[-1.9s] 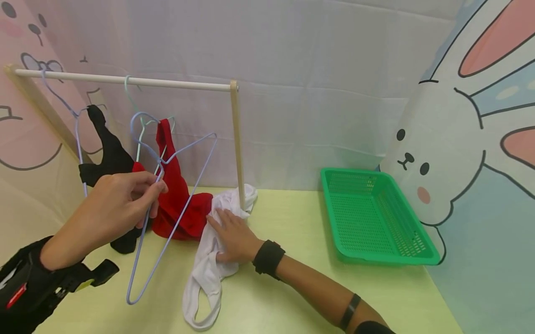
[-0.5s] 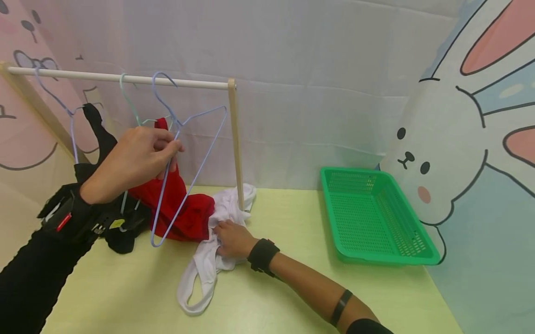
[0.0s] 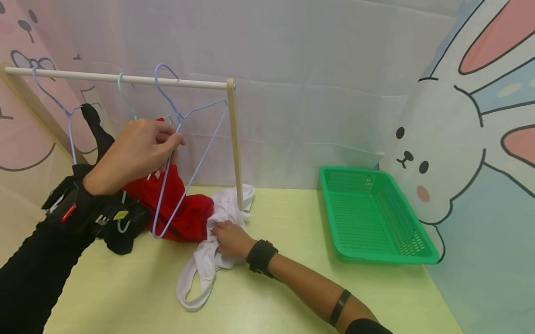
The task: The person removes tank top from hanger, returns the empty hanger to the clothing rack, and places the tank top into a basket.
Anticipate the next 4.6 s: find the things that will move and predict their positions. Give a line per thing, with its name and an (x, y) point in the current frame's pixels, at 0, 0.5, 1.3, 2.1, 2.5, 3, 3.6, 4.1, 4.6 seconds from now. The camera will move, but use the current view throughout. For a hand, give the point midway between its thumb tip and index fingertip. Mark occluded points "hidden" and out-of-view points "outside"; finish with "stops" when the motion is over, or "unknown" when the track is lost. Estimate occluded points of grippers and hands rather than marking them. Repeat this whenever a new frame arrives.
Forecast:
lavender-blue wire hanger: (179, 125) (182, 124) (190, 132) (190, 133) stops
white tank top: (212, 241) (212, 240) (211, 243) (211, 241) (214, 239) (216, 238) (219, 235) (220, 235) (223, 231)
left hand: (180, 147) (185, 137) (193, 142) (192, 143) stops
right hand: (215, 240) (216, 240) (214, 245) (213, 243) (218, 240) (219, 238) (223, 235) (223, 234) (228, 229)

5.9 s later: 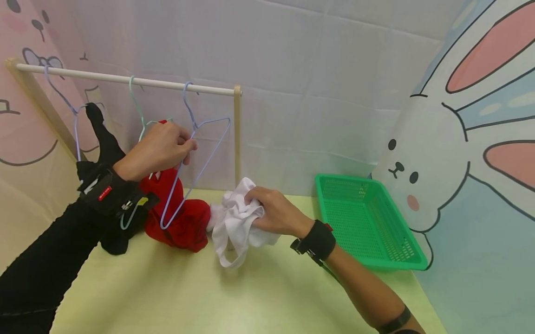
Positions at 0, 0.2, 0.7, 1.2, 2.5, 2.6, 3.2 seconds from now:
white tank top: (239, 219) (243, 218) (252, 211) (267, 205) (297, 182) (300, 180) (321, 164)
right hand: (247, 213) (251, 210) (263, 199) (279, 186) (307, 155) (310, 151) (334, 132)

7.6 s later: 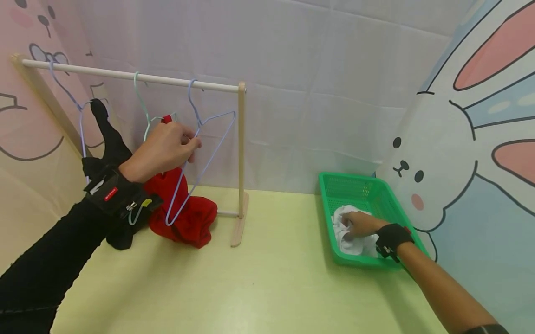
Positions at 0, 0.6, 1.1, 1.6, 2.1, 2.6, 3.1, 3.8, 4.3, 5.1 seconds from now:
white tank top: (352, 235) (355, 234) (359, 225) stops
mint green wire hanger: (147, 130) (147, 130) (147, 130) (147, 130) (147, 130) (147, 130) (147, 130) (147, 130) (146, 142) (150, 143)
left hand: (199, 145) (198, 142) (197, 144) (192, 142) (173, 127) (145, 119) (133, 117) (139, 121) (153, 125) (159, 130)
right hand: (343, 234) (343, 224) (327, 197) (298, 190) (286, 178) (273, 168) (261, 162) (247, 160) (239, 163) (234, 166)

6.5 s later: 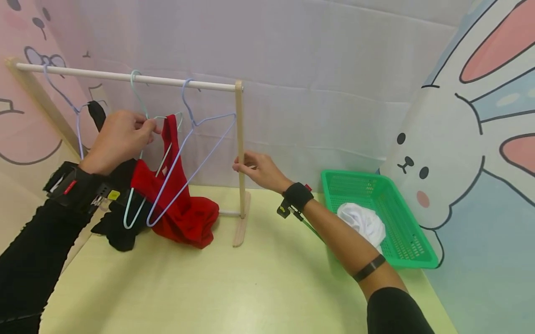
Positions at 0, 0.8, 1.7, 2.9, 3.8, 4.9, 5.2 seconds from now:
mint green wire hanger: (145, 142) (140, 139) (130, 136) (110, 156) (105, 180) (104, 201) (105, 203)
red tank top: (174, 204) (173, 202) (167, 202) (157, 216) (156, 229) (156, 237) (156, 238)
left hand: (157, 127) (152, 124) (144, 120) (126, 146) (123, 172) (121, 193) (121, 195)

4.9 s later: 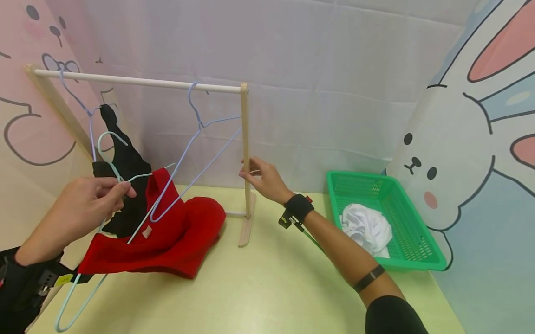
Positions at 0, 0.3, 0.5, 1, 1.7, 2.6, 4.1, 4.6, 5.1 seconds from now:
mint green wire hanger: (115, 199) (116, 201) (115, 201) (117, 203) (123, 212) (131, 221) (124, 223) (121, 226) (119, 227)
red tank top: (164, 236) (164, 236) (164, 236) (164, 238) (166, 243) (169, 248) (165, 247) stops
left hand: (131, 193) (131, 195) (130, 195) (132, 197) (137, 207) (144, 216) (138, 220) (136, 222) (132, 223)
right hand: (239, 169) (240, 167) (244, 163) (215, 202) (179, 195) (167, 198) stops

